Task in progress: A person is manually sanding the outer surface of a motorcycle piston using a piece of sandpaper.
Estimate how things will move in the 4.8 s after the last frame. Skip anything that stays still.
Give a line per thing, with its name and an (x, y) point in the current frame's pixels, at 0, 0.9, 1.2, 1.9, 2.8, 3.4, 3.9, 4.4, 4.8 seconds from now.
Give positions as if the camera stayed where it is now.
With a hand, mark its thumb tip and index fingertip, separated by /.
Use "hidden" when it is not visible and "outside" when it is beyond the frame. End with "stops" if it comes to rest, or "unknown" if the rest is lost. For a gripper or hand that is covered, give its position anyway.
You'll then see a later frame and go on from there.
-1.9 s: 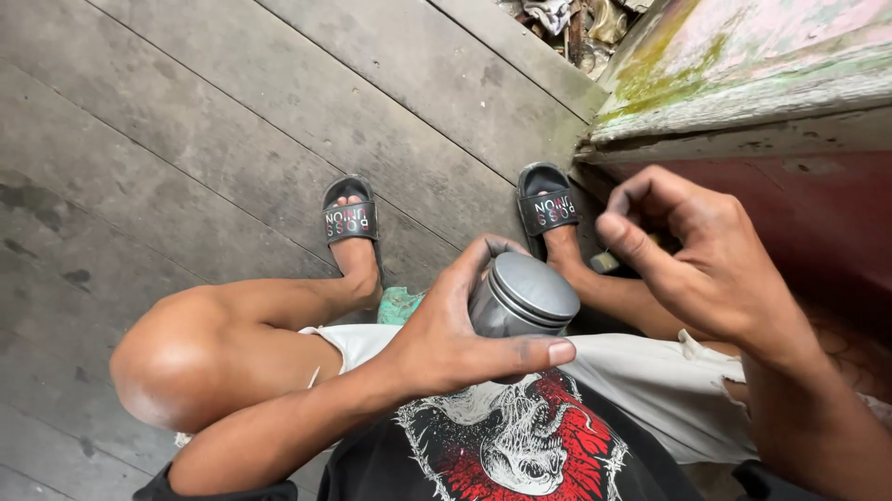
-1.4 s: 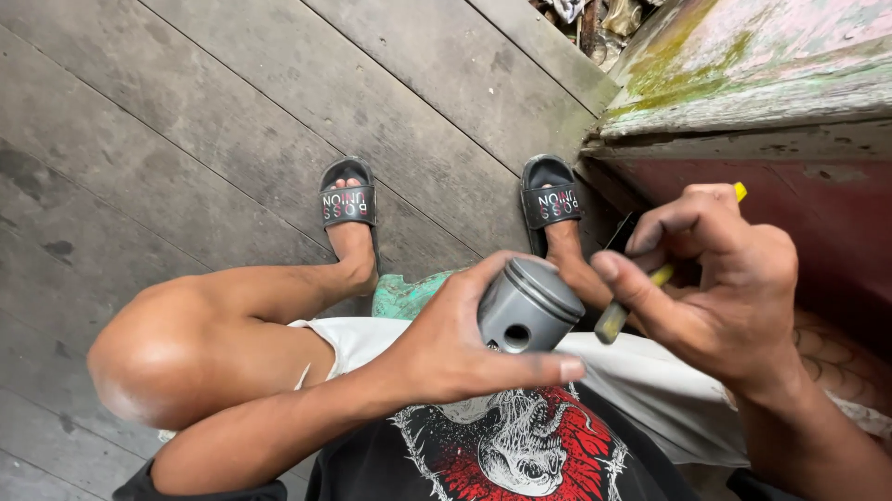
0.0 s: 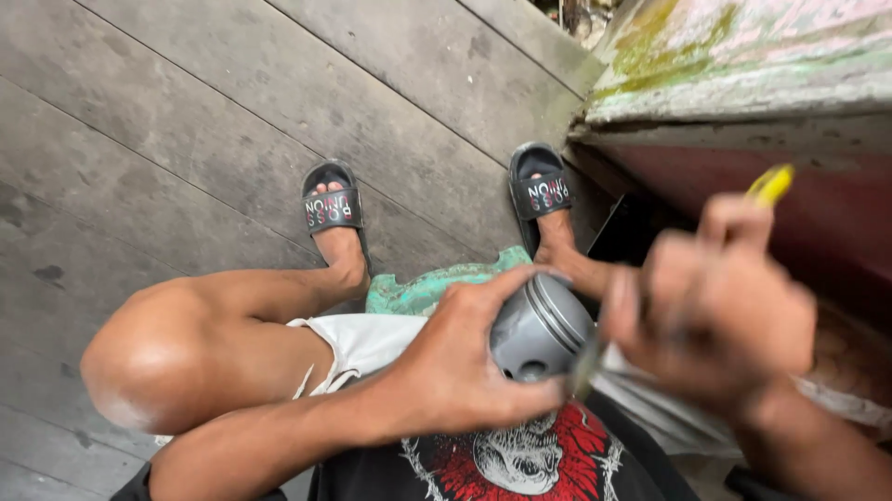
grey metal piston: (541, 331) (540, 319) (542, 328) (538, 328) (545, 339) (512, 316) (520, 302) (530, 316) (530, 310)
yellow stick wrapped with sandpaper: (680, 283) (669, 268) (728, 227) (716, 258) (719, 212) (651, 258) (667, 295) (674, 321) (720, 296)
left hand: (559, 381)/(568, 295) (559, 359)/(569, 277) (564, 378)/(571, 292) (558, 379)/(572, 296) (571, 406)/(593, 287) (563, 379)/(542, 258) (544, 346)/(538, 236) (558, 350)/(547, 240) (546, 340)/(545, 234)
right hand: (629, 270)/(661, 317) (615, 254)/(656, 319) (658, 203)/(685, 267) (662, 242)/(700, 313) (681, 188)/(712, 237) (609, 274)/(630, 251) (600, 355)/(616, 317) (562, 393)/(589, 381) (601, 357)/(634, 333)

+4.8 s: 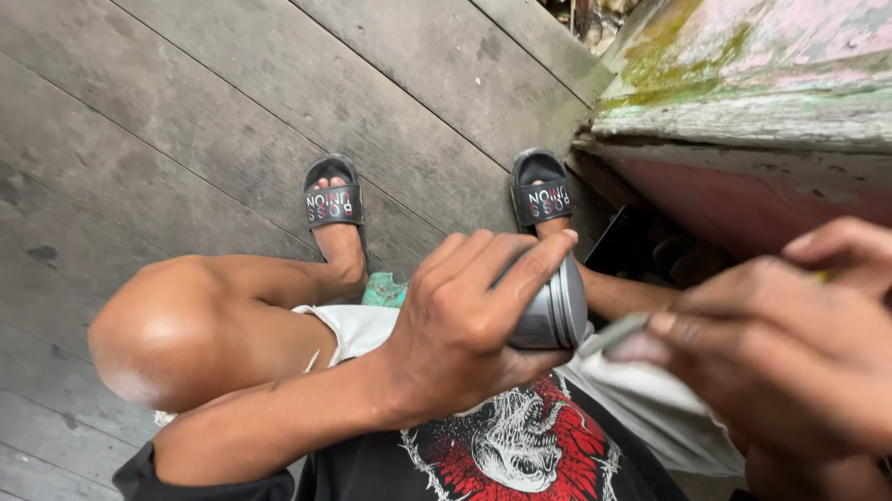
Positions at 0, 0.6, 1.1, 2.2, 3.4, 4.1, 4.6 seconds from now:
grey metal piston: (549, 306) (538, 294) (548, 278) (566, 284) (588, 329) (581, 329) (577, 328)
yellow stick wrapped with sandpaper: (746, 299) (720, 295) (762, 233) (710, 254) (737, 319) (808, 282) (807, 270)
left hand: (562, 337)/(570, 229) (567, 326)/(556, 215) (591, 326)/(570, 216) (575, 327)/(588, 248) (609, 377)/(599, 279) (617, 367)/(588, 280) (615, 368)/(585, 278)
right hand: (619, 356)/(655, 333) (605, 332)/(614, 355) (652, 261)/(704, 239) (652, 255)/(665, 254) (624, 369)/(668, 367) (675, 300)/(730, 305) (689, 282)/(740, 286)

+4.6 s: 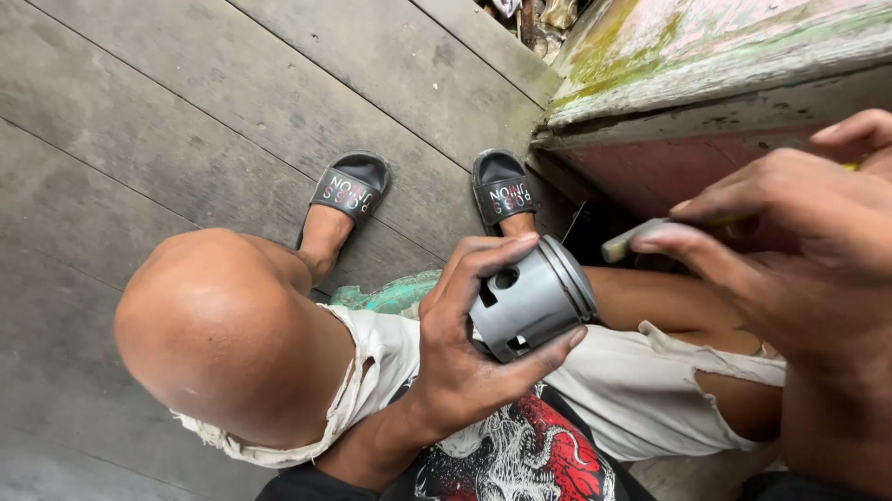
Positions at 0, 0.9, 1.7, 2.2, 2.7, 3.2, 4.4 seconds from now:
grey metal piston: (531, 298) (541, 311) (541, 313) (541, 313) (539, 315) (541, 305) (538, 305)
yellow stick wrapped with sandpaper: (746, 207) (723, 255) (711, 260) (707, 262) (724, 240) (729, 204) (724, 235)
left hand: (575, 336)/(531, 241) (574, 356)/(552, 255) (577, 359)/(550, 257) (572, 359)/(553, 259) (581, 358)/(550, 265) (577, 344)/(545, 251) (580, 342)/(545, 255)
right hand: (637, 238)/(686, 233) (609, 347)/(645, 313) (609, 347)/(647, 317) (600, 346)/(644, 319) (626, 329)/(674, 290) (631, 229)/(682, 227) (626, 326)/(667, 289)

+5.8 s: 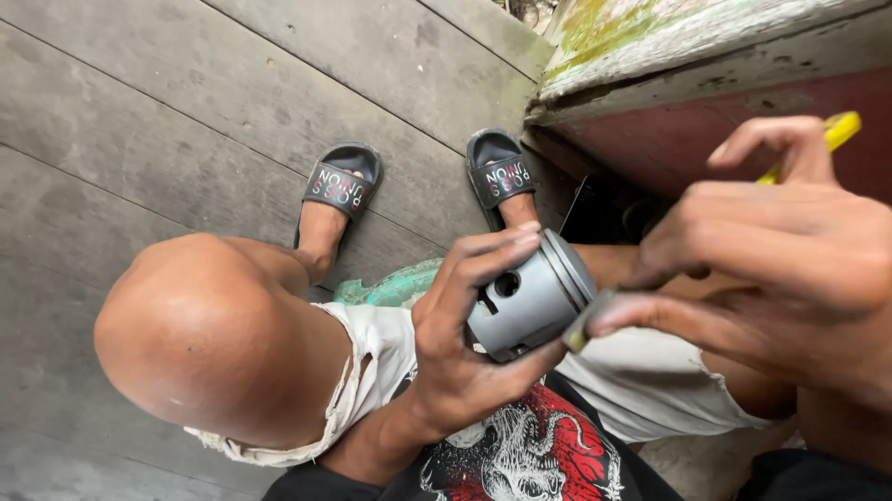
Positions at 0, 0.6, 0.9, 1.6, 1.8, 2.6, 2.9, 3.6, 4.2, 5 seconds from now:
grey metal piston: (530, 295) (517, 289) (513, 286) (518, 291) (512, 289) (504, 278) (501, 281) (494, 287) (515, 287) (508, 287)
yellow stick wrapped with sandpaper: (711, 232) (725, 205) (726, 197) (697, 234) (731, 193) (723, 189) (682, 212) (693, 213) (699, 232) (704, 217)
left hand: (564, 339)/(532, 242) (568, 328)/(518, 233) (564, 322)/(512, 230) (557, 333)/(516, 232) (566, 324)/(510, 230) (554, 312)/(502, 221) (547, 320)/(495, 226) (541, 320)/(481, 232) (553, 331)/(514, 234) (556, 323)/(509, 231)
right hand: (596, 331)/(650, 303) (599, 286)/(645, 274) (597, 280)/(643, 260) (570, 318)/(632, 310) (599, 276)/(670, 244) (588, 264)/(645, 222) (579, 303)/(617, 264) (591, 298)/(634, 273) (563, 302)/(600, 282) (588, 285)/(636, 265)

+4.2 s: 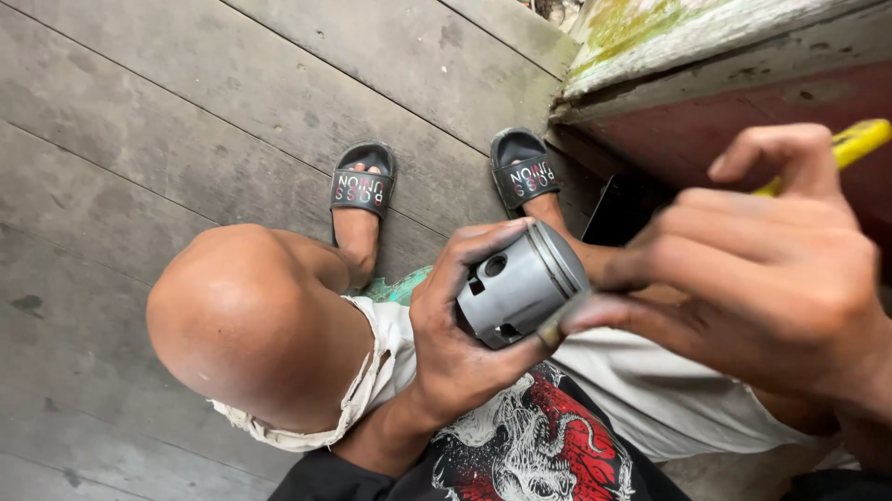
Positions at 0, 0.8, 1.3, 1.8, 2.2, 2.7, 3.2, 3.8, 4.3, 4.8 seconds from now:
grey metal piston: (521, 284) (514, 283) (512, 282) (525, 276) (519, 267) (519, 266) (522, 273) (528, 278) (540, 265) (514, 278)
yellow stick wrapped with sandpaper: (714, 232) (719, 217) (702, 226) (718, 220) (735, 193) (730, 158) (727, 174) (726, 159) (704, 216) (718, 277)
left hand: (559, 329)/(521, 230) (562, 321)/(516, 226) (554, 321)/(515, 227) (569, 315)/(530, 225) (563, 305)/(518, 212) (564, 297)/(516, 210) (566, 305)/(521, 215) (571, 318)/(526, 224) (515, 302)/(523, 214) (567, 351)/(493, 198)
right hand: (569, 300)/(608, 281) (596, 284)/(647, 265) (573, 290)/(629, 281) (577, 294)/(632, 275) (613, 210)/(680, 225) (619, 175)/(683, 178) (595, 229)/(649, 215) (619, 180)/(676, 176) (642, 299)/(649, 230) (612, 294)/(608, 260)

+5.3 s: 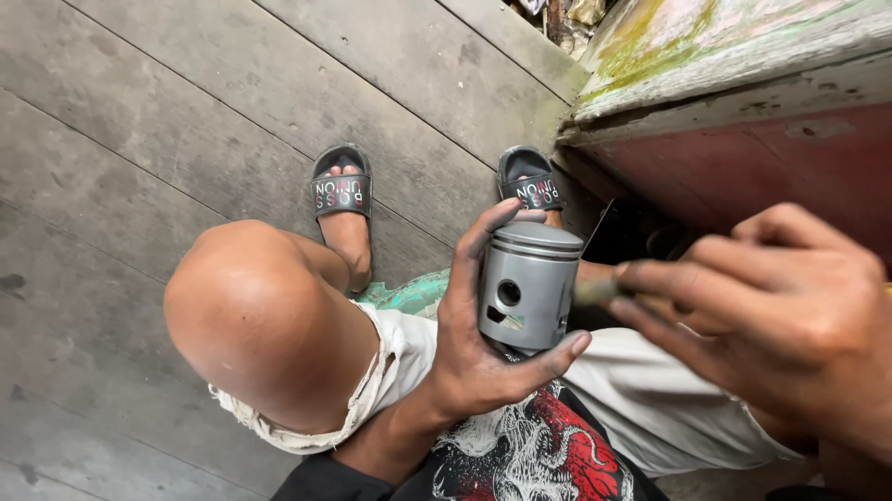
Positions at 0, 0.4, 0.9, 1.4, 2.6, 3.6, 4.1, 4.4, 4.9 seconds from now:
grey metal piston: (530, 284) (545, 287) (547, 287) (556, 288) (545, 282) (544, 271) (553, 272) (548, 274) (554, 294)
yellow stick wrapped with sandpaper: (718, 289) (730, 299) (734, 296) (740, 288) (739, 295) (722, 340) (719, 345) (730, 310) (726, 311)
left hand: (577, 340)/(510, 207) (586, 343)/(531, 212) (589, 335)/(542, 213) (592, 334)/(556, 216) (573, 344)/(543, 208) (525, 309)/(559, 217) (525, 300)/(567, 222) (526, 310)/(565, 214) (571, 361)/(553, 222)
right hand: (629, 300)/(625, 277) (641, 295)/(639, 265) (641, 311)/(646, 277) (635, 299)/(653, 268) (643, 300)/(650, 269) (623, 355)/(610, 315) (609, 326)/(610, 310) (639, 300)/(631, 266) (629, 312)/(630, 283)

